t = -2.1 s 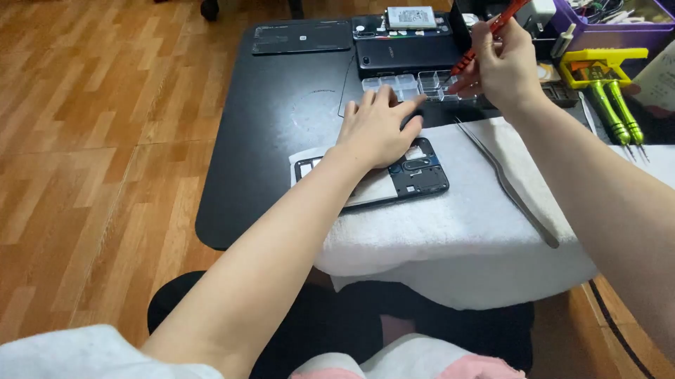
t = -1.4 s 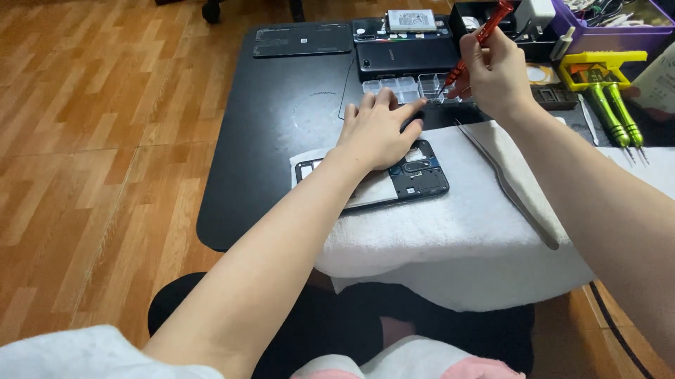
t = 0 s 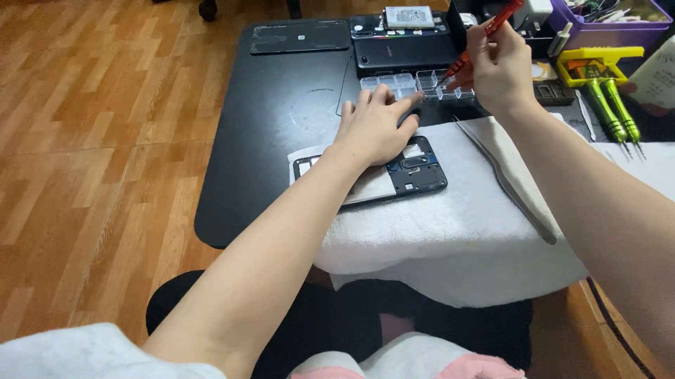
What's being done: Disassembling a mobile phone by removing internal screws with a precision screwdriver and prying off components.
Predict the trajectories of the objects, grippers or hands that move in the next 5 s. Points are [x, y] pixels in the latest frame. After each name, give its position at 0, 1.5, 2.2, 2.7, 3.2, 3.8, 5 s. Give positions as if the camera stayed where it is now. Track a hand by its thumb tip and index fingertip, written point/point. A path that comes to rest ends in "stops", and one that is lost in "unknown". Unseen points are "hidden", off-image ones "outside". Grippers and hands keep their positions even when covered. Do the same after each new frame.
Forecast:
red precision screwdriver: [480, 41] [493, 53] [478, 97] [478, 89] [488, 109] [482, 122] [491, 106]
left hand: [415, 113]/[421, 93] [396, 94]/[418, 91] [386, 142]/[416, 142] [400, 150]/[427, 145] [397, 138]/[426, 143] [397, 137]/[426, 143] [398, 137]/[420, 137]
right hand: [472, 30]/[470, 40] [494, 37]/[480, 60] [476, 76]/[471, 102] [472, 74]/[468, 99] [486, 97]/[481, 106] [472, 116]/[467, 122] [492, 93]/[482, 104]

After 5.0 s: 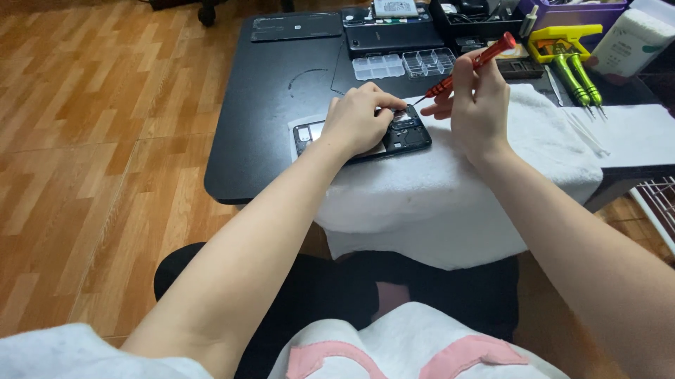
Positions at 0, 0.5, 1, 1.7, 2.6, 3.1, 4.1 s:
red precision screwdriver: [464, 71] [445, 51] [440, 50] [439, 50] stops
left hand: [385, 106]/[406, 108] [395, 115]/[411, 118] [395, 114]/[409, 118] [395, 115]/[410, 120] [396, 119]/[410, 118] [396, 117]/[410, 118] [389, 109]/[401, 117]
right hand: [463, 56]/[457, 71] [442, 31]/[440, 61] [437, 32]/[434, 59] [437, 32]/[435, 60] [432, 32]/[434, 57] [426, 33]/[430, 57] [425, 39]/[431, 64]

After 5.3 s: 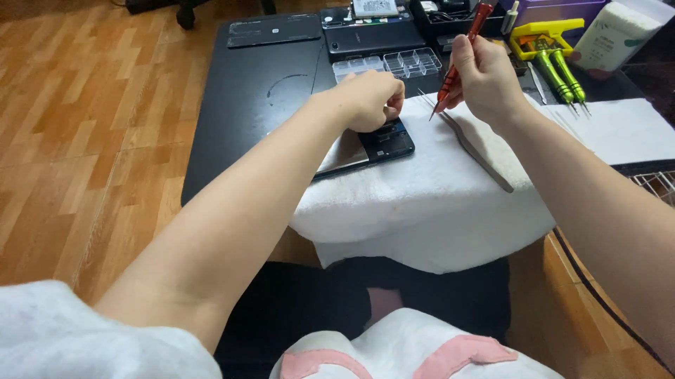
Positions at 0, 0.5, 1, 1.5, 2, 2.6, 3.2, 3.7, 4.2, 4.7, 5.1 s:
red precision screwdriver: [462, 55] [445, 58] [444, 74] [454, 74] [411, 29] [431, 31] [435, 36] [447, 68] [432, 72] [429, 71] [427, 67]
left hand: [377, 107]/[393, 114] [333, 95]/[336, 86] [328, 95]/[336, 95] [334, 89]/[335, 90] [335, 72]/[346, 65] [349, 71]/[362, 65] [351, 72]/[364, 66] [354, 117]/[361, 102] [382, 145]/[372, 110] [384, 145]/[374, 113] [382, 144]/[376, 116]
right hand: [456, 40]/[454, 65] [444, 39]/[438, 64] [433, 70]/[427, 84] [438, 67]/[436, 77] [402, 23]/[408, 18] [412, 26]/[419, 23] [419, 29]/[426, 28] [434, 65]/[440, 71] [418, 75]/[426, 75] [414, 75]/[424, 76] [407, 80]/[418, 79]

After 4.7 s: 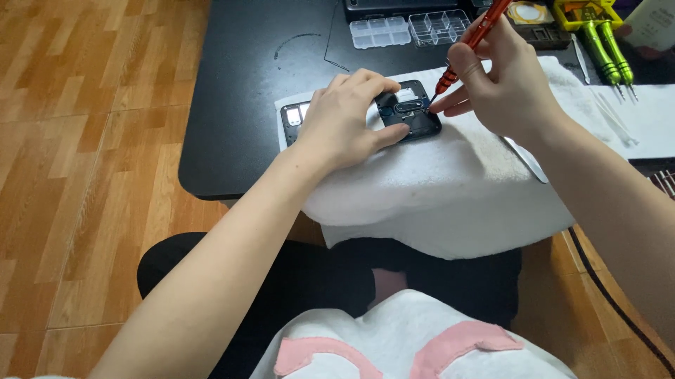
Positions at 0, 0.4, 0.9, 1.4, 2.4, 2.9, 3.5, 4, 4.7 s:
red precision screwdriver: [470, 44] [468, 39] [466, 42] [441, 35] [457, 40] [444, 43] [435, 47] [436, 39] [447, 43]
left hand: [406, 129]/[397, 90] [406, 127]/[399, 94] [500, 21]/[469, 16] [451, 30]/[456, 15] [462, 77]/[460, 68] [442, 86]/[445, 54] [430, 72]/[448, 79] [448, 70]/[434, 69] [423, 127]/[410, 80]
right hand: [453, 48]/[463, 50] [442, 54]/[456, 53] [443, 61]/[447, 73] [440, 54]/[457, 2] [425, 22]/[438, 20] [415, 30]/[449, 34] [431, 35]/[421, 18] [405, 17]/[445, 14] [437, 55]/[429, 53]

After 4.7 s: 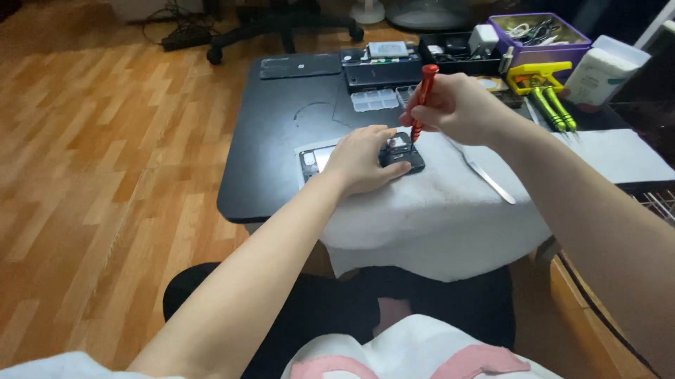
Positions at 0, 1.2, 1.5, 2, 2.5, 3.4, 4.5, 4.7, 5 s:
red precision screwdriver: [421, 104] [431, 103] [419, 102] [420, 108] [425, 106] [484, 73] [431, 73] stops
left hand: [410, 165]/[398, 132] [412, 167]/[394, 135] [412, 168]/[392, 137] [411, 168]/[392, 136] [413, 168]/[393, 137] [410, 171]/[412, 162] [348, 133]/[353, 127] [344, 131]/[341, 123] [340, 130]/[341, 121]
right hand: [415, 113]/[409, 111] [404, 115]/[412, 108] [416, 122]/[403, 115] [413, 126]/[414, 120] [406, 119]/[417, 122] [471, 64]/[466, 77] [420, 66]/[427, 78] [421, 67]/[426, 72] [419, 71]/[423, 73]

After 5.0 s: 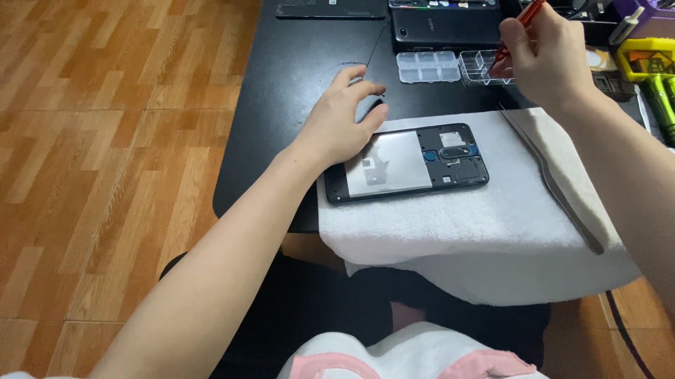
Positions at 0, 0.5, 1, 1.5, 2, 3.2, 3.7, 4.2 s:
red precision screwdriver: [520, 27] [517, 30] [528, 33] [404, 83] [368, 95] [350, 82] [349, 82] [386, 84]
left hand: [383, 107]/[384, 91] [382, 104]/[378, 68] [343, 78]/[359, 67] [292, 153]/[315, 134] [301, 157]/[315, 146] [308, 159]/[331, 132] [315, 159]/[334, 135] [316, 158]/[334, 136]
right hand: [506, 27]/[510, 30] [503, 32]/[508, 34] [541, 9]/[530, 24] [396, 62]/[397, 90] [354, 81]/[365, 96] [337, 63]/[352, 89] [334, 62]/[351, 89] [361, 79]/[369, 93]

